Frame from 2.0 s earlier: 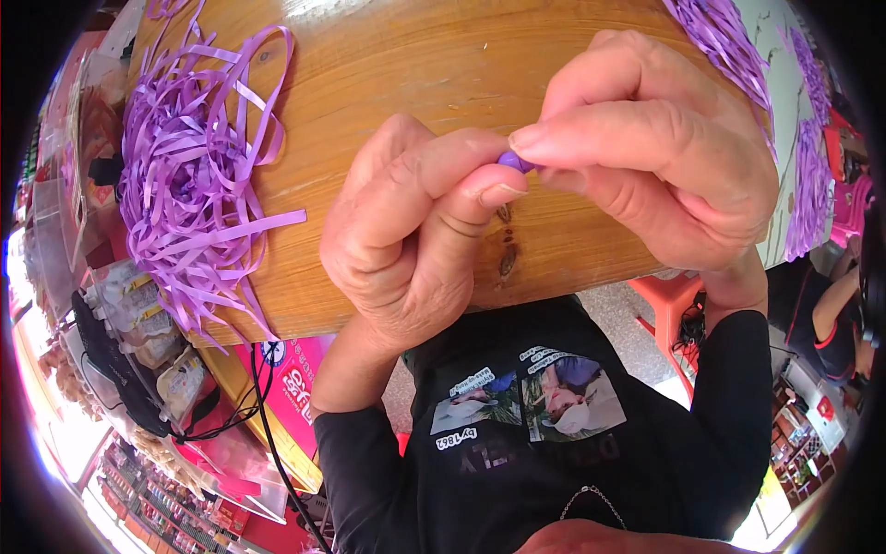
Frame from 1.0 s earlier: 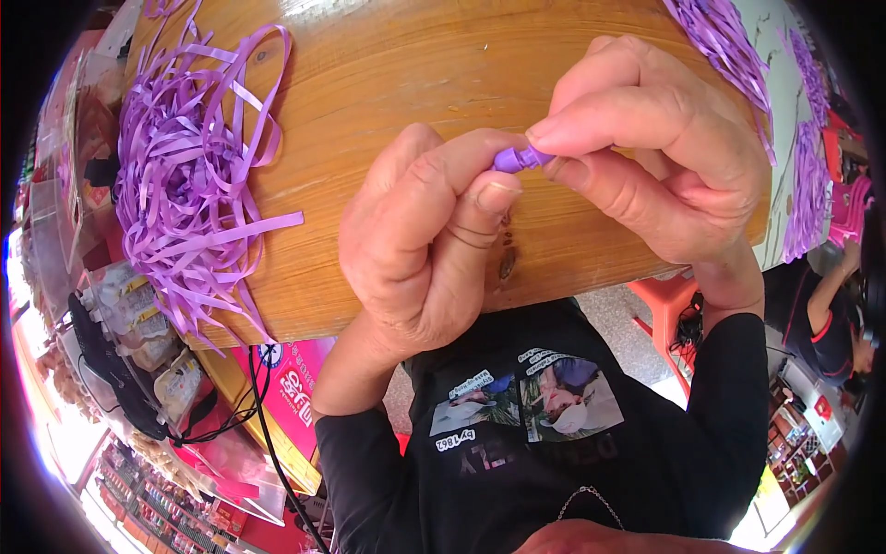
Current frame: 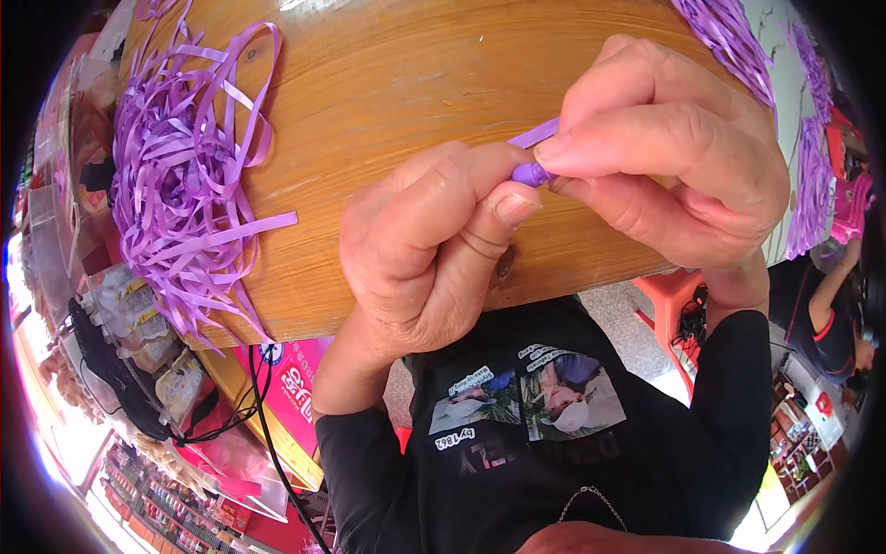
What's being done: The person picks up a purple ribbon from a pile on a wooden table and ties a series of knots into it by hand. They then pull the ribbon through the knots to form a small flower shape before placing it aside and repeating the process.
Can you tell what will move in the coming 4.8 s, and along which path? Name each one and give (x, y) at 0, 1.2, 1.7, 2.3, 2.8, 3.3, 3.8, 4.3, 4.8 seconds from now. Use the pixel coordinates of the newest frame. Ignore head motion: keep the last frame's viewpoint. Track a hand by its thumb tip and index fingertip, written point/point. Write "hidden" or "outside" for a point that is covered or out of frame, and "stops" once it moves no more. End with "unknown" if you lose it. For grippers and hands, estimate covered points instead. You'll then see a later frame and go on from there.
purple ribbon with bead and knots: (530, 173) (517, 174) (519, 179) (532, 174) (523, 173) (538, 189) (547, 211) (549, 206) (558, 201)
left hand: (530, 190)/(529, 163) (513, 188)/(498, 149) (517, 195)/(498, 162) (523, 207)/(509, 162) (526, 196)/(503, 156) (541, 219)/(521, 175) (557, 241)/(534, 191) (556, 237)/(535, 188) (557, 232)/(549, 187)
right hand: (568, 174)/(558, 138) (558, 163)/(535, 141) (567, 175)/(540, 151) (555, 193)/(537, 138) (553, 192)/(546, 157) (565, 218)/(557, 164) (572, 222)/(561, 170) (570, 231)/(559, 181) (561, 236)/(550, 179)

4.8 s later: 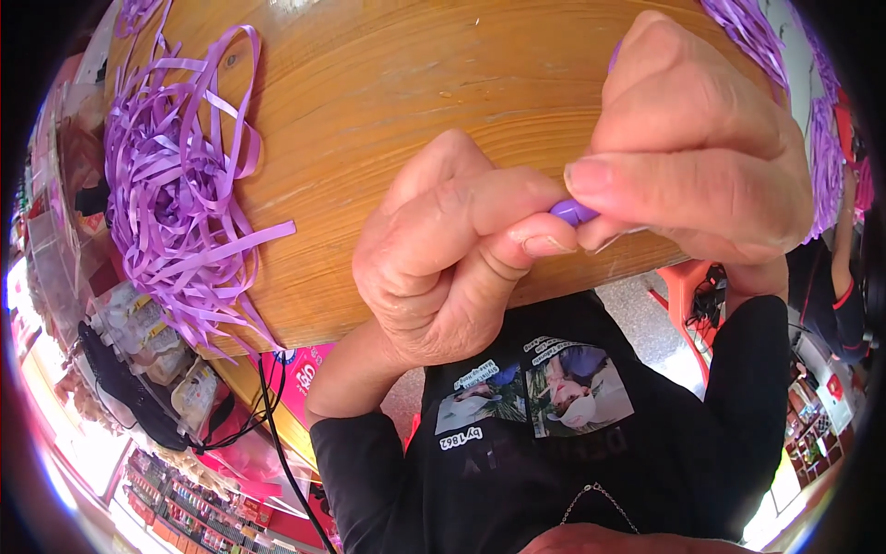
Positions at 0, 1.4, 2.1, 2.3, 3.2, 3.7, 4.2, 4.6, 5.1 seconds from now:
purple ribbon with bead and knots: (572, 212) (542, 160) (802, 120) (820, 88) hidden hidden hidden hidden hidden
purple satin ribbon strand: hidden hidden hidden hidden hidden (193, 110) hidden (524, 30) (509, 198)
left hand: (571, 247)/(561, 192) (513, 180)/(549, 199) (480, 98)/(484, 88) (487, 104)/(492, 97) (527, 95)/(520, 78) (532, 125)/(541, 98) (526, 121)/(516, 124) (540, 219)/(541, 185) (344, 51)/outside
right hand: (575, 249)/(563, 195) (557, 212)/(512, 124) unknown

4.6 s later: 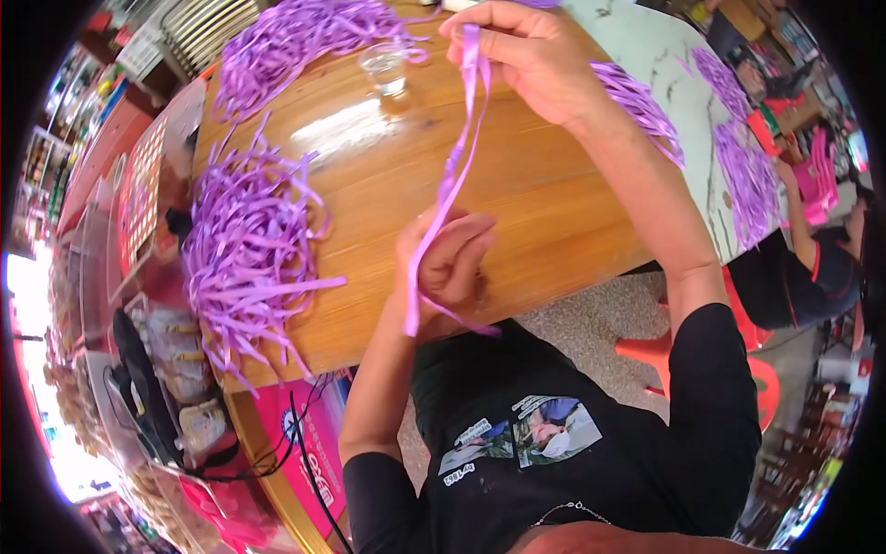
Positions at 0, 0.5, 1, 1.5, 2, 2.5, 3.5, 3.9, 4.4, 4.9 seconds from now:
purple satin ribbon strand: (460, 152) (463, 214) (429, 141) (478, 125) (402, 128) (391, 127) (418, 134) (424, 126) (421, 131) (435, 137)
left hand: (487, 243)/(484, 224) (412, 157)/(423, 140) (313, 208)/(314, 206) (461, 136)/(467, 124) (395, 130)/(400, 129) (375, 130)/(384, 131) (392, 139)/(385, 134) (416, 138)/(412, 135) (430, 141)/(425, 133) (429, 142)/(430, 140)
right hand: (463, 35)/(449, 36) (428, 128)/(428, 123) (525, 96)/(506, 93) (474, 134)/(463, 121) (406, 40)/(405, 36) (379, 47)/(385, 49) (454, 136)/(448, 136) (442, 130)/(424, 125) (443, 136)/(426, 125) (453, 141)/(438, 131)

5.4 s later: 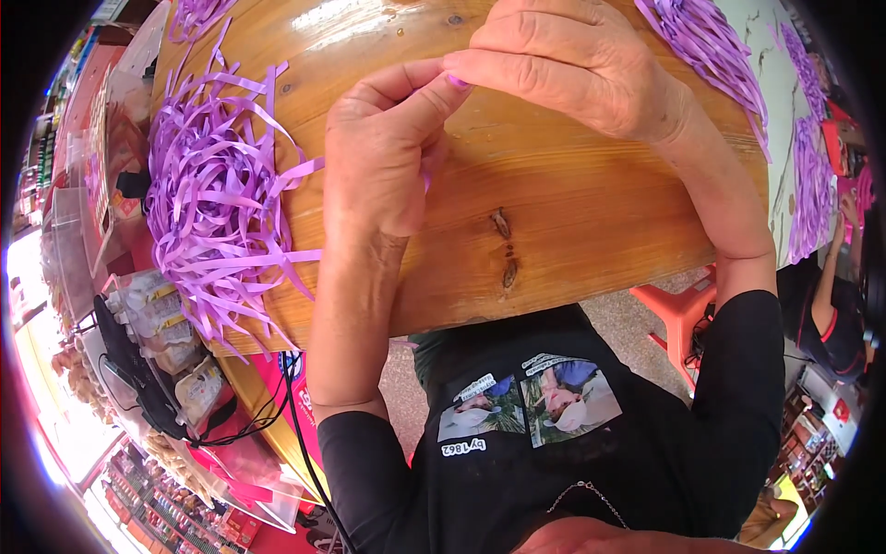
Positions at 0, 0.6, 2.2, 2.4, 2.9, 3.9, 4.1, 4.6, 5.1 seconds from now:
purple satin ribbon strand: (455, 82) (443, 48) (477, 50) (476, 47) (470, 58) (440, 37) (443, 31) (432, 75) (470, 104)
left hand: (463, 71)/(464, 69) (445, 52)/(445, 50) (474, 63)/(472, 52) (456, 74)/(451, 54) (450, 70)/(448, 54) (399, 58)/(396, 50) (402, 54)/(401, 44) (111, 135)/(129, 96) (404, 65)/(346, 16)
right hand: (502, 40)/(470, 20) (502, 56)/(501, 32) (532, 35)/(532, 22) (542, 30)/(546, 22) (504, 18)/outside (513, 36)/(499, 6) (474, 84)/(438, 49) (595, 77)/(563, 64) (545, 105)/(512, 62)

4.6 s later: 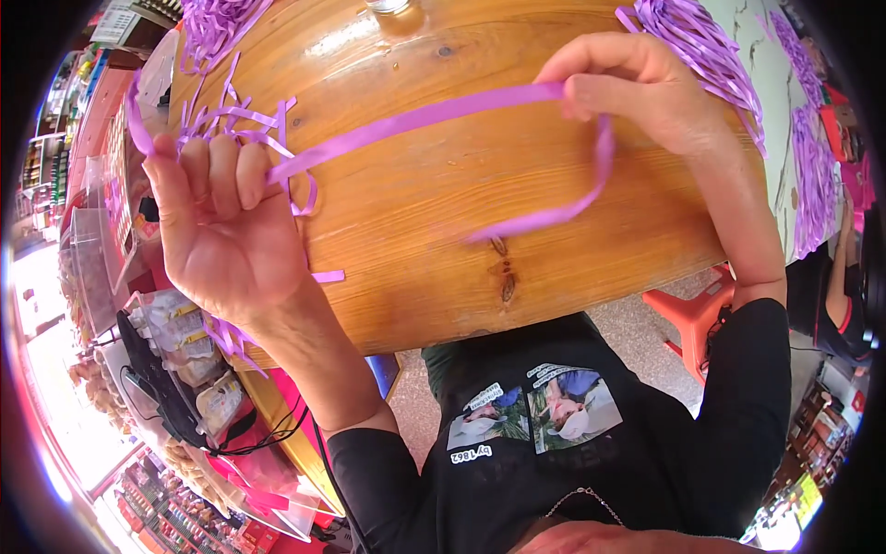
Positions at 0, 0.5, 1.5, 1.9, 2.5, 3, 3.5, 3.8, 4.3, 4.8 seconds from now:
purple satin ribbon strand: (415, 119) (457, 137) (509, 101) (466, 101) (442, 149) (377, 155) (379, 142) (386, 147) (439, 88) (448, 101)
left hand: (147, 170)/(162, 139) (394, 108)/(342, 69) (499, 112)/(497, 87) (473, 105)/(470, 83) (404, 92)/(414, 93) (346, 85)/(354, 83) (331, 91)/(341, 88) (349, 89)/(360, 85) (422, 97)/(422, 93) (432, 104)/(435, 98)
right hand: (567, 101)/(538, 91) (524, 131)/(491, 95) (522, 116)/(514, 88) (535, 106)/(519, 84) (468, 99)/(492, 88) outside outside (385, 12)/(389, 10) (477, 86)/(458, 71) (502, 89)/(474, 82)

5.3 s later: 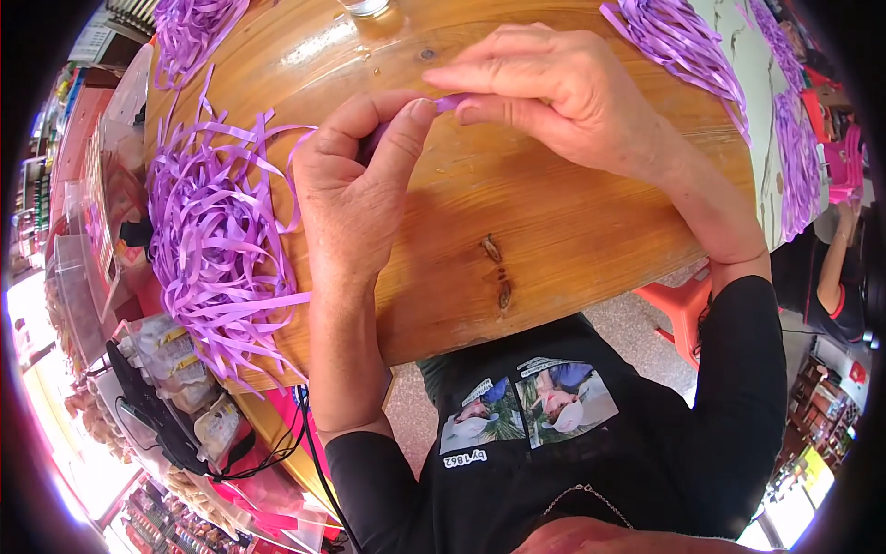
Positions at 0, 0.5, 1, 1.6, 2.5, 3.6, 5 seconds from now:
purple satin ribbon strand: (443, 104) (448, 111) (442, 75) (441, 88) (316, 196) (449, 113) (453, 103)
left hand: (420, 109)/(422, 102) (420, 106)/(413, 92) (409, 99)/(407, 92) (436, 107)/(434, 83) (446, 117)/(447, 107) (459, 111)/(451, 97) (433, 119)/(449, 104)
right hand: (472, 103)/(446, 83) (487, 115)/(464, 105) (496, 92)/(444, 65) (489, 94)/(466, 69) (478, 108)/(459, 108) (497, 107)/(483, 94) (488, 95)/(477, 87)

